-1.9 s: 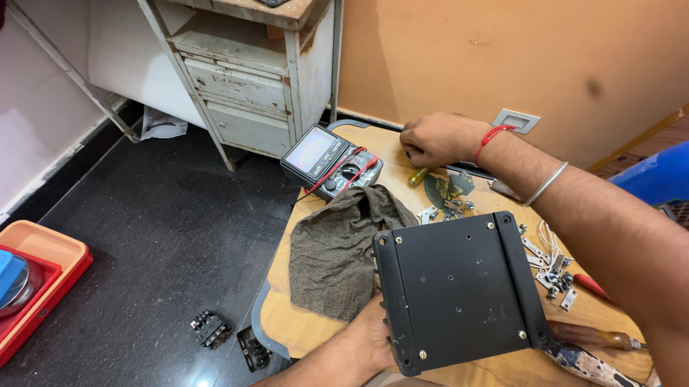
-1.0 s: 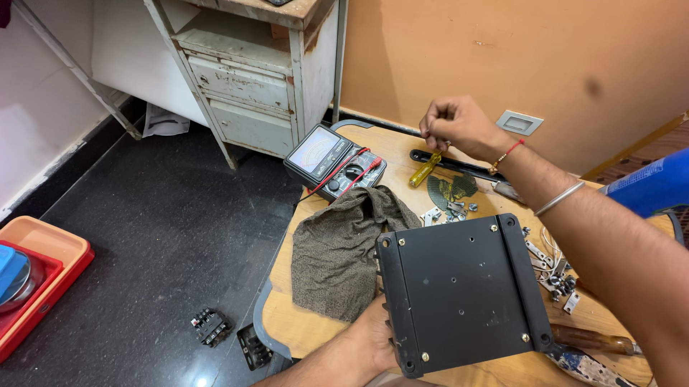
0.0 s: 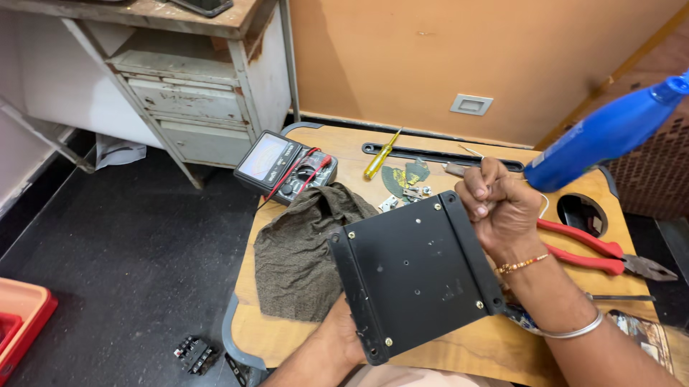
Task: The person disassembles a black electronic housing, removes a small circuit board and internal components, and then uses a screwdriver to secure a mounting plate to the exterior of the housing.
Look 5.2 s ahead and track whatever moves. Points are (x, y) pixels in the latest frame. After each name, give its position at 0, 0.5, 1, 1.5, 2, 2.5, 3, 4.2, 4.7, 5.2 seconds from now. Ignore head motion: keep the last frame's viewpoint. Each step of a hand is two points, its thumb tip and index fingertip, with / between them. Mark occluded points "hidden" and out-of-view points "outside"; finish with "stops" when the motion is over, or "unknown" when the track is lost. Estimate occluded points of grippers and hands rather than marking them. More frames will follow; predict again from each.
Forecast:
right hand: (494, 192)/(494, 188) (514, 189)/(510, 196) (482, 215)/(486, 194) (535, 214)/(526, 218) (535, 245)/(532, 229) (432, 302)/(436, 287) (428, 299)/(439, 289) (420, 299)/(436, 280) (428, 303)/(458, 281) (427, 307)/(450, 278)

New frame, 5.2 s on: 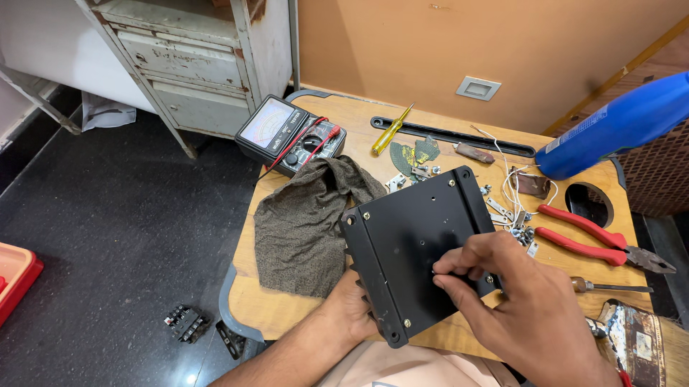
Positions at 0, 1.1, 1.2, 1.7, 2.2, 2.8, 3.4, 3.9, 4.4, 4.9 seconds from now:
black finned electronic housing: (422, 253) (419, 252) (420, 252) (418, 253) (419, 254) (414, 249) (407, 236) (400, 237) stops
yellow tester screwdriver: (392, 131) (392, 131) (392, 131) (392, 131) (392, 131) (392, 131) (445, 183) (511, 248) (505, 240) (490, 239)
small metal screw: (435, 273) hidden hidden (435, 267) (431, 264) (426, 262) (416, 248) (411, 247) (416, 248) (415, 252)
left hand: (395, 249)/(427, 252) (395, 253)/(415, 251) (392, 253)/(414, 252) (393, 245)/(422, 247) (390, 247)/(416, 255) (382, 240)/(412, 238) (381, 246)/(396, 245) (372, 233)/(409, 227) (376, 257)/(396, 251) (383, 230)/(419, 218)
right hand: (444, 283)/(470, 255) (444, 300)/(427, 279) (440, 297)/(430, 277) (469, 271)/(473, 254) (450, 286)/(448, 269) (469, 199)/(485, 208) (397, 150)/(383, 135) (544, 247)/(559, 203) (533, 233)/(559, 204) (497, 251)/(522, 199)

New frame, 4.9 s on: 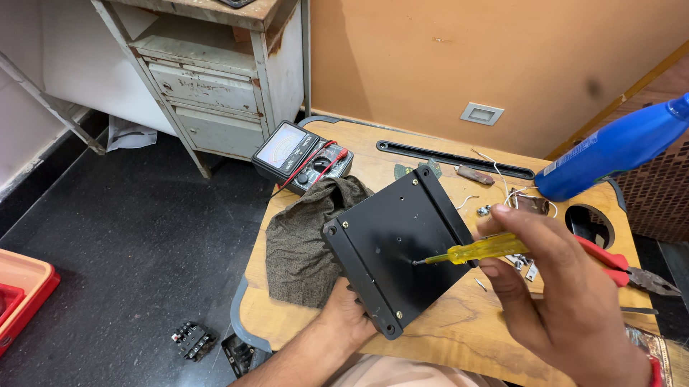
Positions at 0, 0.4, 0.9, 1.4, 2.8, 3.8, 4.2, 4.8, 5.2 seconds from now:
yellow tester screwdriver: (481, 250) (476, 259) (484, 268) (482, 277) (480, 255) (470, 240) (479, 251) (475, 260) (457, 263)
left hand: (384, 241)/(419, 231) (382, 259)/(396, 253) (382, 256)/(397, 252) stops
right hand: (485, 260)/(505, 213) (470, 256)/(497, 244) (484, 292)/(494, 254) (486, 266)/(522, 285) (486, 267)/(507, 233) (501, 253)/(518, 239) (504, 265)/(503, 234) (494, 273)/(506, 255) (514, 296)/(479, 251)

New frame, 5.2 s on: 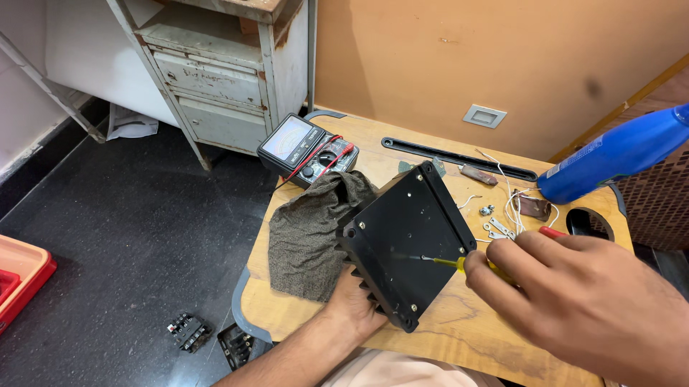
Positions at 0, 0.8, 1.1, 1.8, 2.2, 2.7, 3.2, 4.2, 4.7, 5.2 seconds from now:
black finned electronic housing: (407, 246) (409, 246) (410, 246) (412, 249) (411, 248) (410, 247) (414, 251) (419, 256) stops
yellow tester screwdriver: (463, 264) (469, 268) (451, 262) (484, 276) (446, 263) (480, 271) (452, 268) (402, 132) (389, 140) (390, 138)
right hand: (517, 299)/(485, 253) (489, 297)/(500, 274) (513, 289)/(479, 252) (478, 289)/(480, 271) (493, 285)/(479, 251) (476, 289)/(476, 265) (472, 282)/(484, 284) (396, 143)/(400, 137) (397, 148)/(398, 142) (392, 148)/(393, 140)

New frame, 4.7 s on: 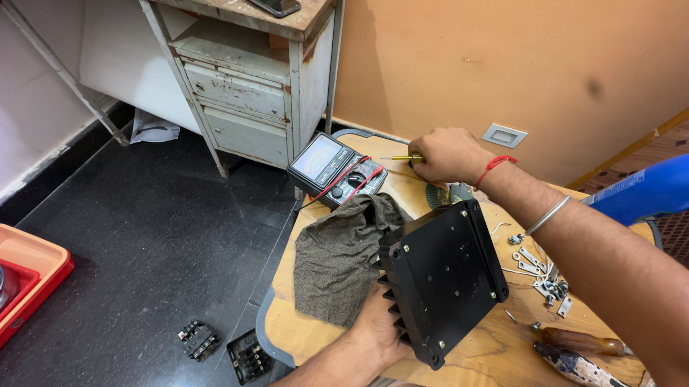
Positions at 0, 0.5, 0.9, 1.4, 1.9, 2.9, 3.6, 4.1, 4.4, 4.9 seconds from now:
black finned electronic housing: (442, 283) (439, 282) (438, 282) (432, 281) (416, 275) (416, 274) (428, 274) (424, 279) (425, 280) (429, 281)
yellow tester screwdriver: (411, 158) (413, 156) (420, 148) (503, 206) (539, 244) (575, 270) (579, 281) (488, 273) (483, 281) (493, 287)
small metal screw: (456, 293) (454, 293) (453, 292) (447, 292) (434, 288) (434, 287) (442, 287) hidden hidden hidden
small metal screw: hidden hidden hidden hidden hidden hidden (518, 286) (475, 279) (446, 274) (446, 275)
left hand: (410, 271)/(428, 279) (410, 270)/(424, 275) (411, 270)/(423, 275) (401, 272)/(421, 278) (385, 279)/(394, 285) (387, 279)/(394, 286) (400, 280)/(408, 281) (402, 277)/(422, 277) (405, 276)/(422, 276) (404, 271)/(421, 273)
right hand: (420, 166)/(421, 160) (415, 167)/(415, 158) (417, 160)/(418, 158) (495, 219)/(501, 217) (530, 251)/(538, 249) (557, 256)/(556, 262) (543, 283)/(535, 284) (449, 284)/(458, 274) (445, 285)/(455, 277) (455, 287)/(455, 277)

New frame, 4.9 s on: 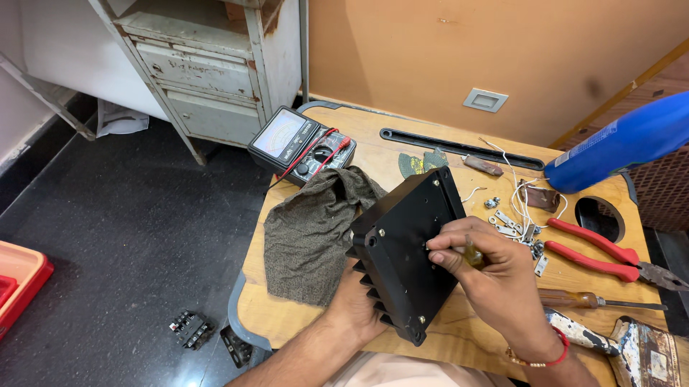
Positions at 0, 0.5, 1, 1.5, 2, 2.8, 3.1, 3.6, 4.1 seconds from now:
yellow tester screwdriver: (473, 255) (467, 261) (457, 235) (454, 242) (450, 251) (444, 237) (449, 231) (474, 240) (466, 232)
small metal screw: (425, 246) (428, 249) (428, 245) (426, 243) (424, 245) hidden hidden (408, 230) (410, 230)
right hand: (434, 258)/(434, 248) (434, 256)/(437, 248) (434, 249)/(434, 248) (433, 242)/(437, 233) (429, 246)/(437, 237) (425, 240)/(438, 237) (431, 240)/(439, 238) (495, 258)/(486, 224) (505, 249)/(473, 218)

